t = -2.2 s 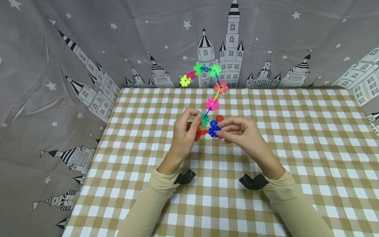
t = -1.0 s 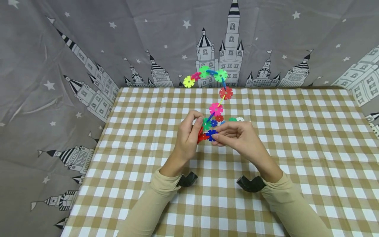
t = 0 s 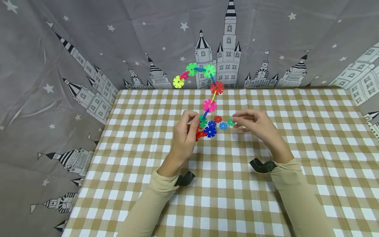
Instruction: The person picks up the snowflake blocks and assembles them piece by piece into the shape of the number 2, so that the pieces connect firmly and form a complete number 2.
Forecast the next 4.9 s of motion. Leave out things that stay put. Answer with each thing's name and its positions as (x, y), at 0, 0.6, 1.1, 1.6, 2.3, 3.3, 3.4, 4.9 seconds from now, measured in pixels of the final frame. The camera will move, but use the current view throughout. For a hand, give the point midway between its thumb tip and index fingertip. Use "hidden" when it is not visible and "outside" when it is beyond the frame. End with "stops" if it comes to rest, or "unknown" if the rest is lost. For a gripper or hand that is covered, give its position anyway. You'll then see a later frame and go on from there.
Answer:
white snowflake block: hidden (239, 121) (239, 123) (239, 133) (226, 130) (221, 130) (221, 130) (219, 135)
right hand: (225, 118) (231, 121) (231, 123) (231, 132) (218, 127) (215, 129) (215, 130) (212, 135)

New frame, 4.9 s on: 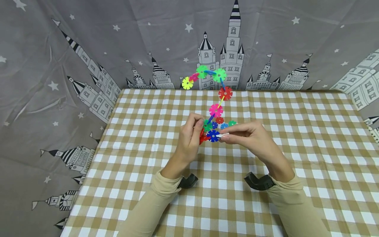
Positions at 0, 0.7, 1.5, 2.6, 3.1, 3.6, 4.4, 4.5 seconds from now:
light blue snowflake block: (224, 126) (224, 126) (224, 126) (226, 132) (226, 136) (235, 126) (232, 129) (232, 129)
right hand: (214, 135) (214, 133) (221, 128) (216, 132) (218, 135) (227, 127) (224, 128) (224, 128)

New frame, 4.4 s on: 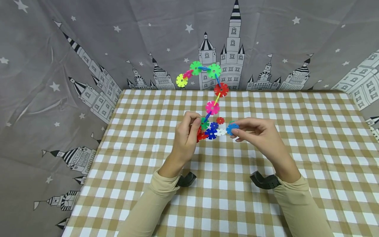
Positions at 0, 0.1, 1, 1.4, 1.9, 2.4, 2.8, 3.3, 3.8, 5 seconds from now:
light blue snowflake block: (233, 130) (233, 130) (229, 133) (228, 132) (228, 131) (227, 130) (227, 131) (227, 130) (228, 135) (224, 130)
green snowflake block: (233, 124) (233, 124) (233, 124) (233, 124) (233, 124) (233, 124) (233, 125) (234, 132) (236, 135) (236, 129)
right hand: (225, 128) (225, 128) (222, 132) (221, 132) (220, 133) (225, 128) (224, 127) (224, 133) (227, 136) (232, 129)

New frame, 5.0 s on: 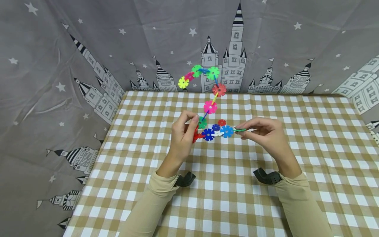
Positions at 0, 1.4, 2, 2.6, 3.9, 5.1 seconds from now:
green snowflake block: (240, 130) (239, 131) (238, 132) (238, 134) (236, 137) (238, 135)

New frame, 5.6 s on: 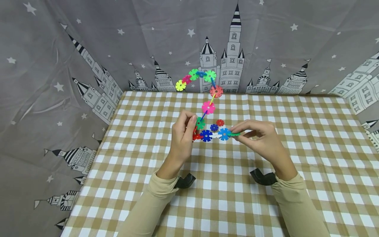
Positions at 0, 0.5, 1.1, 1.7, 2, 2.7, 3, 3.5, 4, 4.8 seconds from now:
dark blue snowflake block: (214, 128) (214, 128) (214, 128) (221, 139) (226, 139) (244, 128) (242, 129) (241, 128) (238, 129) (238, 130)
left hand: (190, 118) (185, 118) (181, 118) (182, 117) (189, 119) (186, 119) (186, 119) (189, 119) (190, 120) (192, 120)
right hand: (227, 135) (226, 133) (217, 132) (211, 141) (217, 141) (236, 126) (235, 126) (233, 126) (231, 127) (231, 128)

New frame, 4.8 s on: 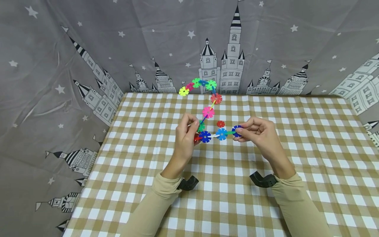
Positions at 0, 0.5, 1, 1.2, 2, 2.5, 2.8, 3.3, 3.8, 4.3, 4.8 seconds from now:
multicolored snowflake block assembly: (208, 113) (215, 114) (218, 118) (216, 117) (215, 117) (218, 118) (214, 116) (214, 115) (213, 115) (211, 114) (203, 109)
light blue snowflake block: (221, 134) (226, 135) (225, 139) (224, 138) (225, 139) (226, 142) (224, 141) (224, 141) (223, 141) (222, 140) (217, 135)
green snowflake block: (230, 133) (235, 133) (234, 138) (233, 138) (234, 139) (234, 140) (234, 141) (234, 141) (233, 141) (231, 140) (228, 133)
dark blue snowflake block: (237, 132) (244, 132) (241, 136) (241, 137) (242, 138) (243, 137) (242, 141) (243, 141) (243, 140) (241, 142) (238, 129)
left hand: (192, 122) (198, 122) (197, 121) (196, 121) (196, 121) (198, 122) (194, 120) (193, 120) (193, 119) (191, 119) (184, 116)
right hand: (231, 129) (222, 133) (217, 140) (216, 139) (215, 140) (220, 136) (225, 131) (217, 143) (218, 144) (223, 134) (223, 127)

